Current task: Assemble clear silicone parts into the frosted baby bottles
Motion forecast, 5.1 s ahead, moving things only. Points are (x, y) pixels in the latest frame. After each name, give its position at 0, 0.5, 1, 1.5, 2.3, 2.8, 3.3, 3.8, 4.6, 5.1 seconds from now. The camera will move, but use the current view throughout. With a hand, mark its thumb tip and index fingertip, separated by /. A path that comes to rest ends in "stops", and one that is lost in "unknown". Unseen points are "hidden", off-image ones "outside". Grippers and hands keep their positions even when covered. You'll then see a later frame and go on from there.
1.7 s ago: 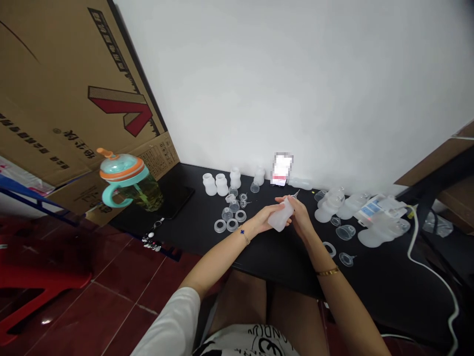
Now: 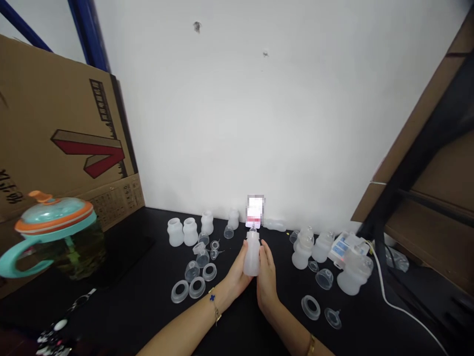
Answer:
frosted baby bottle: (252, 255) (248, 251) (247, 263) (251, 257) (247, 250) (256, 257) (253, 254) (252, 266) (256, 271) (257, 275)
clear dome bottle cap: (324, 279) (324, 279) (324, 279) (324, 279) (324, 279) (322, 275) (295, 247) (267, 236) (269, 246) (268, 248)
left hand: (246, 238)/(257, 243) (241, 237)/(252, 236) (238, 246)/(246, 246) (243, 239)/(255, 242) (242, 235)/(252, 238) (252, 239)/(262, 243) (259, 237)/(259, 239) (261, 250)/(258, 251) (264, 256)/(266, 257) (267, 260)/(268, 262)
right hand: (262, 246)/(260, 239) (290, 289)/(293, 264) unknown

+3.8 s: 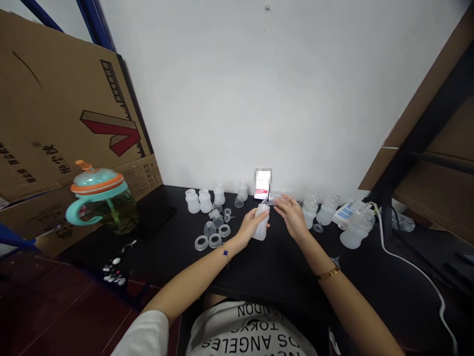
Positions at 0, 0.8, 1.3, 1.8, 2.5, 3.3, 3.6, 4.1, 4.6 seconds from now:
frosted baby bottle: (261, 223) (264, 227) stops
clear dome bottle cap: (274, 200) (276, 207) (275, 208) (274, 209) (273, 210) (271, 207) stops
left hand: (269, 210)/(267, 213) (271, 214)/(274, 217) (274, 217)/(276, 221) (267, 212)/(274, 219) (270, 215)/(276, 222) (268, 212)/(274, 219) stops
right hand: (277, 198)/(282, 195) (282, 202)/(281, 203) (280, 202)/(279, 206) (279, 203)/(274, 201) (275, 207)/(273, 204) (276, 205)/(275, 204) (278, 205)/(277, 204) (277, 205)/(277, 202) (275, 207)/(275, 201)

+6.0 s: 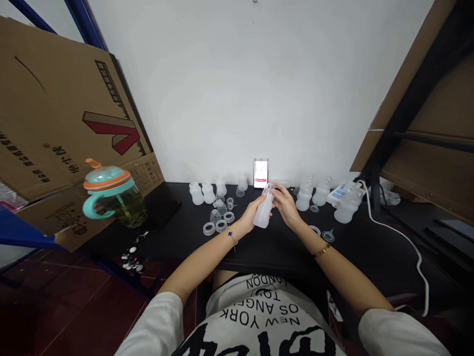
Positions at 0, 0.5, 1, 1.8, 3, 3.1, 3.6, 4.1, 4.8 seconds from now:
right hand: (273, 190)/(271, 185) (273, 190)/(271, 185) (264, 199)/(268, 179) (261, 209)/(267, 181) stops

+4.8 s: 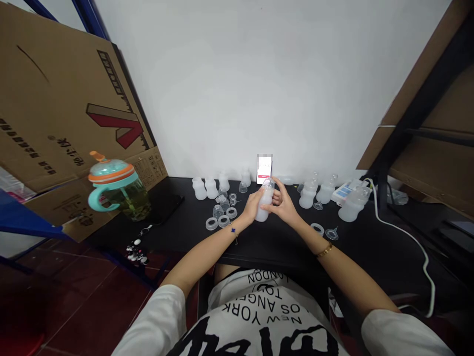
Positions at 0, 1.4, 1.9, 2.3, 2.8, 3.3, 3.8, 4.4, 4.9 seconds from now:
left hand: (263, 187)/(271, 197) (267, 187)/(277, 194) (268, 189)/(278, 200) (268, 190)/(277, 200) (268, 191)/(276, 200) (269, 191)/(276, 199) (269, 192)/(276, 200) (269, 192)/(276, 204) (269, 193)/(279, 205)

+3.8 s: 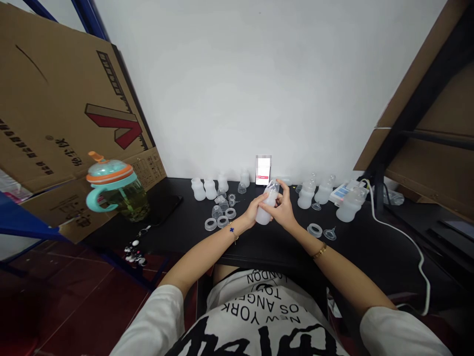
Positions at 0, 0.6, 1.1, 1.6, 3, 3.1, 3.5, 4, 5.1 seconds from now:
frosted baby bottle: (266, 208) (267, 208) (267, 209) (267, 207) (265, 197) (266, 198) (278, 204) (321, 196) (331, 207)
clear dome bottle cap: (273, 186) (272, 188) (274, 187) (271, 186) (266, 185) (268, 185) (278, 187) (331, 179) (334, 187)
left hand: (268, 192)/(275, 201) (268, 192)/(275, 205) (268, 194)/(277, 205) (264, 187)/(276, 194) (268, 206)/(265, 191) (268, 207)/(266, 191) (277, 211)/(274, 197) (277, 208)/(276, 203) (279, 211)/(277, 210)
right hand: (260, 204)/(276, 180) (261, 204)/(274, 181) (261, 204)/(275, 182) (261, 201)/(274, 177) (266, 201)/(265, 190) (266, 200)/(265, 191) (270, 196)/(274, 178) (319, 181)/(325, 172) (327, 189)/(330, 185)

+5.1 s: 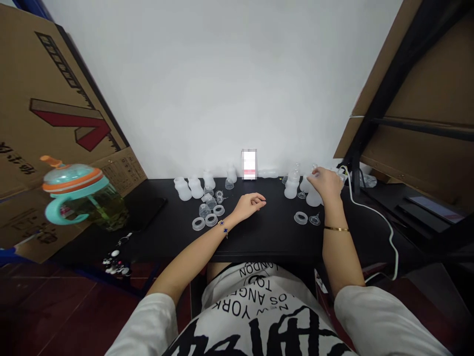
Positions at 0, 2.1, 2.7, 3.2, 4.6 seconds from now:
frosted collar ring: (219, 211) hidden (252, 196) (250, 191) (247, 189)
clear silicone nipple: (220, 200) hidden (258, 194) (262, 191) (265, 187)
right hand: (311, 178)/(313, 174) (312, 165)/(310, 163) (257, 191)/(256, 193) (263, 189)/(262, 188) (267, 187)/(266, 186)

